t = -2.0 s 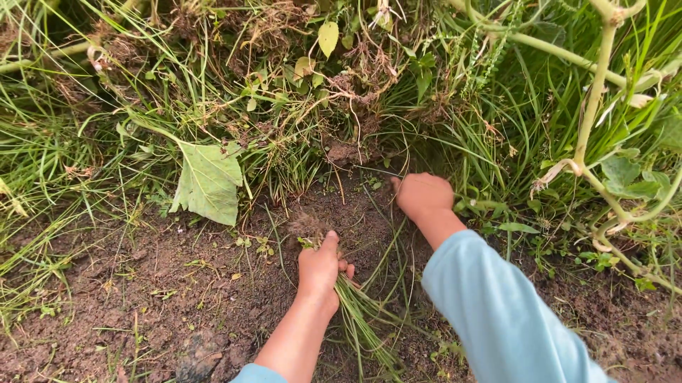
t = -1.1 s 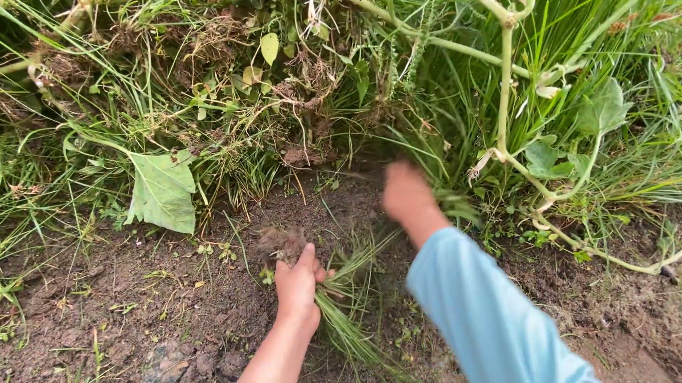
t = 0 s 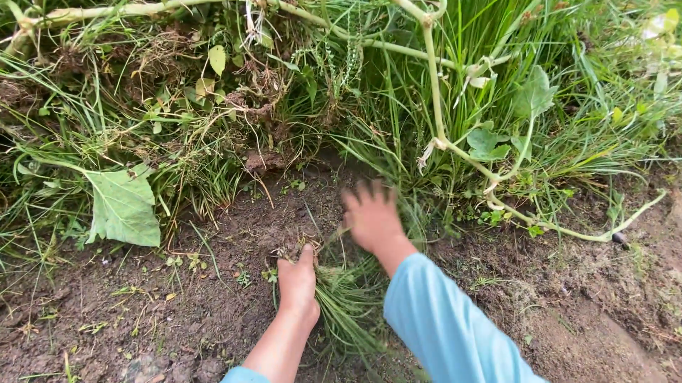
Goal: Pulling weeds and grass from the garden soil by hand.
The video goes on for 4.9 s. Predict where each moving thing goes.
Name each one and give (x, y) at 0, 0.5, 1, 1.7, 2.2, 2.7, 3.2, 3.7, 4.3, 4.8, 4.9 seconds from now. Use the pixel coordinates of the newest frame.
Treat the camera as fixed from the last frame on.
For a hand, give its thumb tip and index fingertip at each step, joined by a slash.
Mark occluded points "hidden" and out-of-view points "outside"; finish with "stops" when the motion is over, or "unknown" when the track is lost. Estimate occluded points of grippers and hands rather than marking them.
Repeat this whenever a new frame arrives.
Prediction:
bunch of long grass with muddy roots: (328, 293) (338, 297) (342, 293) (329, 296) (293, 306) (290, 304) (337, 284) (355, 282) (388, 249) (254, 56) outside
left hand: (306, 246)/(302, 246) (334, 254)/(325, 262) (334, 247)/(335, 245) (320, 262)/(314, 261) (269, 263)/(271, 260) (274, 258)/(263, 260) (339, 239)/(331, 236) (366, 242)/(353, 239) (389, 219)/(357, 231) outside outside
right hand: (346, 212)/(350, 190) (391, 212)/(397, 224) (344, 244)/(336, 245) (332, 252)/(344, 254) (283, 257)/(275, 266) (334, 207)/(339, 211) (403, 188)/(416, 176) (417, 201)/(420, 201) (419, 218)/(407, 217) (238, 121)/outside outside

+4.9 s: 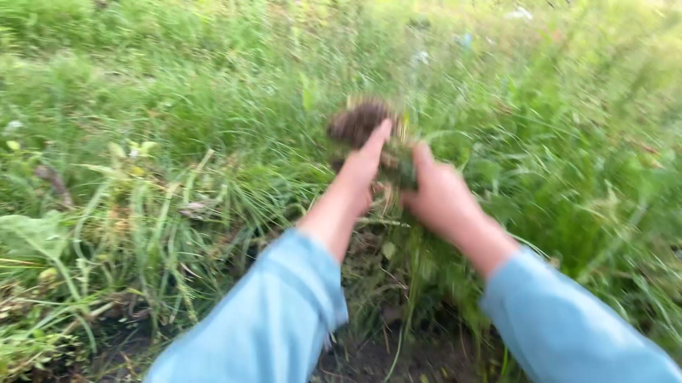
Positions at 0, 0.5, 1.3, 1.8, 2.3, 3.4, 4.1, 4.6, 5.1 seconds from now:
bunch of long grass with muddy roots: (392, 165) (330, 158) stops
tangled heap of weeds and vines: (266, 223) (266, 223) (237, 229) (202, 188) (220, 188) (242, 178) (260, 221) (268, 215) (317, 194)
large pale green leaf: (319, 304) (319, 304) (319, 304) (319, 304) (319, 304) hidden hidden (358, 255) (395, 197)
left hand: (385, 126)/(383, 145) (275, 164)/(277, 168) (46, 344)/(93, 327) (35, 271)/(67, 247) (92, 272)/(98, 257) (255, 248)/(278, 222) (208, 268)/(225, 245) (316, 341)/(339, 291) (367, 270)/(378, 227)
right hand: (405, 198)/(415, 154) (360, 170)/(362, 153) (264, 367)/(241, 350) (310, 239)/(297, 235) (292, 234)/(277, 214) (374, 200)/(348, 195) (346, 284)/(323, 264) (390, 277)/(395, 277) (438, 209)/(426, 205)

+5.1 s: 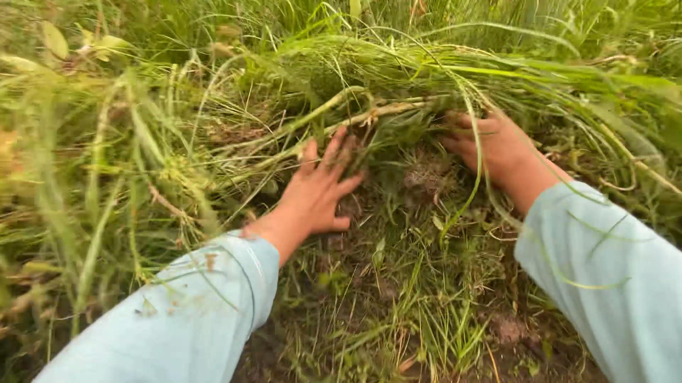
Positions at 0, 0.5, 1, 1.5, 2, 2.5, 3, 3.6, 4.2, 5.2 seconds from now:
bunch of grass and small leafy weeds: hidden hidden hidden hidden (353, 298) (328, 373) outside outside outside outside
tangled heap of weeds and vines: (309, 122) (315, 139) (287, 127) stops
large pale green leaf: (400, 128) (392, 102) (392, 102) hidden hidden hidden hidden hidden hidden hidden
left hand: (351, 225)/(369, 170) (365, 172)/(358, 157) (328, 238)/(346, 200) outside outside (316, 365)/outside outside/(277, 364) outside/(265, 373) (226, 375)/(215, 370) (216, 372)/(203, 367)
right hand: (462, 146)/(445, 140) (455, 169)/(450, 159) (430, 261)/(418, 211) (317, 366)/(314, 347) (345, 327)/(359, 315) (318, 376)/outside (274, 321)/(274, 293) (305, 345)/(319, 356) (261, 313)/(277, 286) (256, 329)/(269, 329)

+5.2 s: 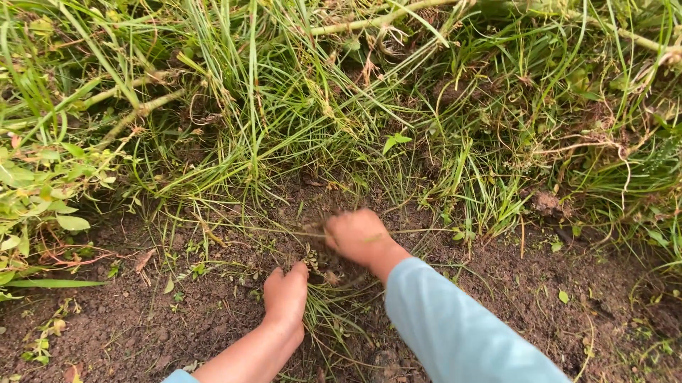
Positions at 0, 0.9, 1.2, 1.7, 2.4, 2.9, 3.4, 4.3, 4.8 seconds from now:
bunch of grass and small leafy weeds: (318, 300) (342, 279) (352, 274) (342, 269) (354, 280) (349, 287) (346, 295) (397, 313) (423, 326)
left hand: (303, 269)/(275, 270) (331, 249)/(336, 254) (341, 244)/(335, 253) (336, 239)/(326, 236) (350, 252)/(342, 248) (344, 248)/(336, 244) (354, 245)/(328, 249) (402, 269)/(388, 264) (431, 292)/(423, 289)
right hand: (328, 235)/(338, 236) (362, 238)/(365, 242) (371, 223)/(362, 223) (359, 185)/(369, 175) (370, 222)/(370, 199) (392, 195)/(395, 186) (352, 269)/(354, 249) (470, 228)/(472, 246) (438, 296)/(426, 308)

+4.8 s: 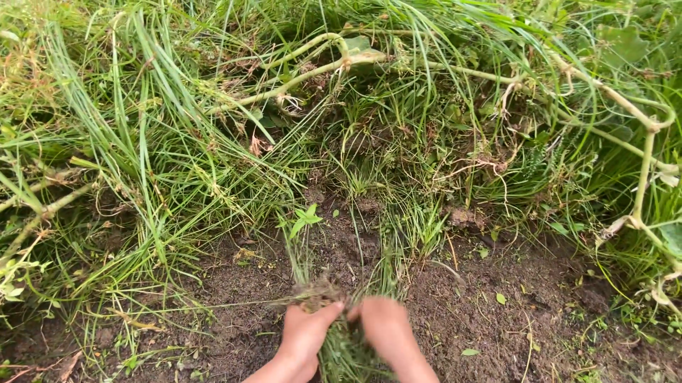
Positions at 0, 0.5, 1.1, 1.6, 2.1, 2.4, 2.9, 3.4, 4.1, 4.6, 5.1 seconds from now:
bunch of grass and small leafy weeds: (341, 340) (371, 330) (387, 339) (375, 334) (356, 324) (356, 321) (359, 327) (360, 330) (354, 329) (356, 333) (330, 314)
left hand: (342, 307)/(338, 306) (362, 308)/(363, 312) (384, 310)/(384, 313) (367, 291)/(362, 288) (358, 275)/(313, 278) (351, 273)/(354, 279) (359, 283)/(348, 292) (357, 282)/(355, 292) (350, 291)/(347, 300) (347, 294)/(344, 304) (331, 270)/(329, 278)
right hand: (361, 307)/(355, 322) (414, 254)/(434, 245) (433, 318)/(425, 326) (395, 247)/(387, 224) (392, 247)/(394, 251) (389, 271)/(384, 260) (410, 242)/(414, 253) (427, 237)/(447, 228) (392, 276)/(398, 268) (383, 304)/(386, 313) (389, 271)/(379, 264)

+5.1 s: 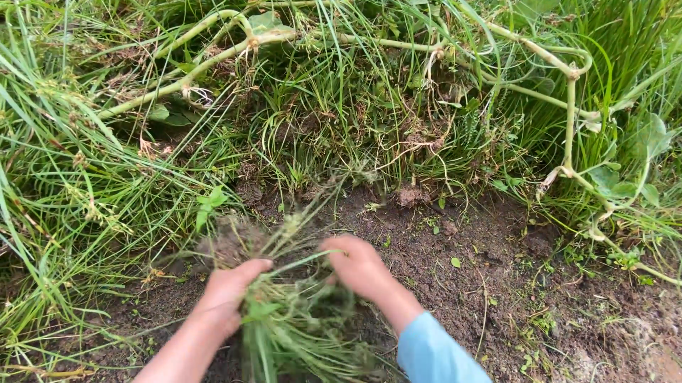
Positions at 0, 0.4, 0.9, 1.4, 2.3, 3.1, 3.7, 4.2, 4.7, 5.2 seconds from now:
bunch of grass and small leafy weeds: (275, 309) (239, 306) (252, 301) (255, 300) (254, 305) (253, 310) (177, 127) outside outside outside
left hand: (270, 263)/(271, 271) (231, 264)/(221, 259) (246, 261)/(236, 265) (250, 262)/(241, 269) (251, 265)/(237, 264) (252, 271)/(241, 273) (155, 115)/(194, 118) outside outside (289, 199)/(280, 194)
right hand: (330, 255)/(321, 249) (374, 215)/(378, 222) (363, 246)/(360, 234) (318, 329)/(326, 328) (332, 273)/(332, 261) (326, 266)/(335, 271) (201, 124)/(209, 80) outside outside (333, 261)/(319, 249)

